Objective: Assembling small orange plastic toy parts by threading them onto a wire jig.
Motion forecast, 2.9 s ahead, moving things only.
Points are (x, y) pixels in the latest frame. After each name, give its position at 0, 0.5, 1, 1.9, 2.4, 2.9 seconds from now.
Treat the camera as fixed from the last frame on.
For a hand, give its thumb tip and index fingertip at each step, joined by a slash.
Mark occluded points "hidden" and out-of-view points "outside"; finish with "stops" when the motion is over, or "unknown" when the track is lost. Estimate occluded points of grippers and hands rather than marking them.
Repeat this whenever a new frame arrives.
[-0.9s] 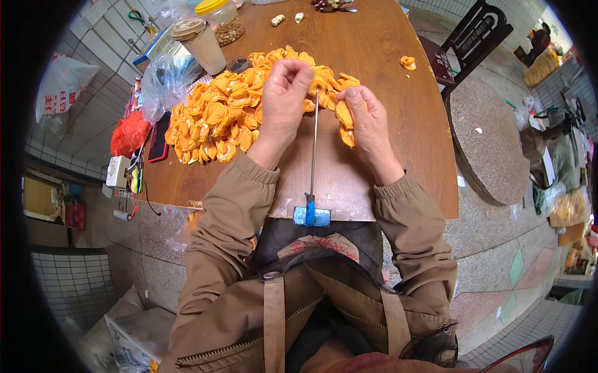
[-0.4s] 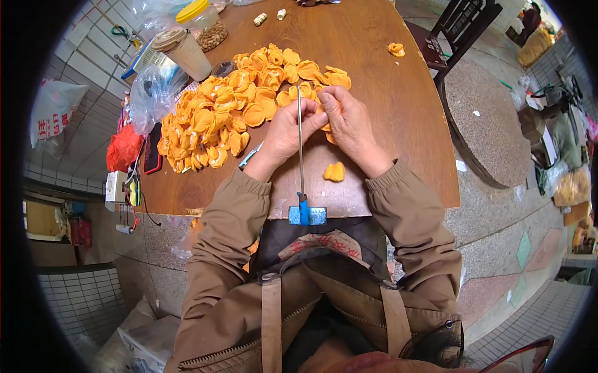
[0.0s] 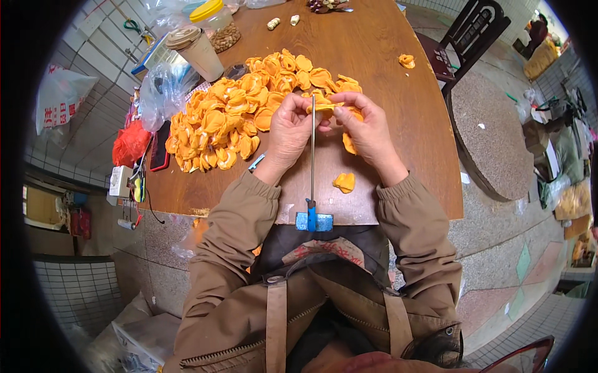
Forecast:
orange fabric toy piece: (323, 106) (319, 120) (323, 116) (324, 122) (308, 90) (311, 107)
small bunch of orange fabric pieces: (350, 136) (349, 139) (347, 135) (349, 140) (336, 101) (335, 127)
left hand: (320, 114)/(312, 106) (318, 125)/(313, 113) (323, 123)/(319, 109) (322, 122)/(321, 112) (311, 98)/(306, 84) (308, 127)/(304, 113)
right hand: (340, 104)/(333, 101) (332, 117)/(327, 115) (332, 118)/(334, 118) (331, 122)/(333, 125) (323, 100)/(323, 97) (323, 122)/(323, 118)

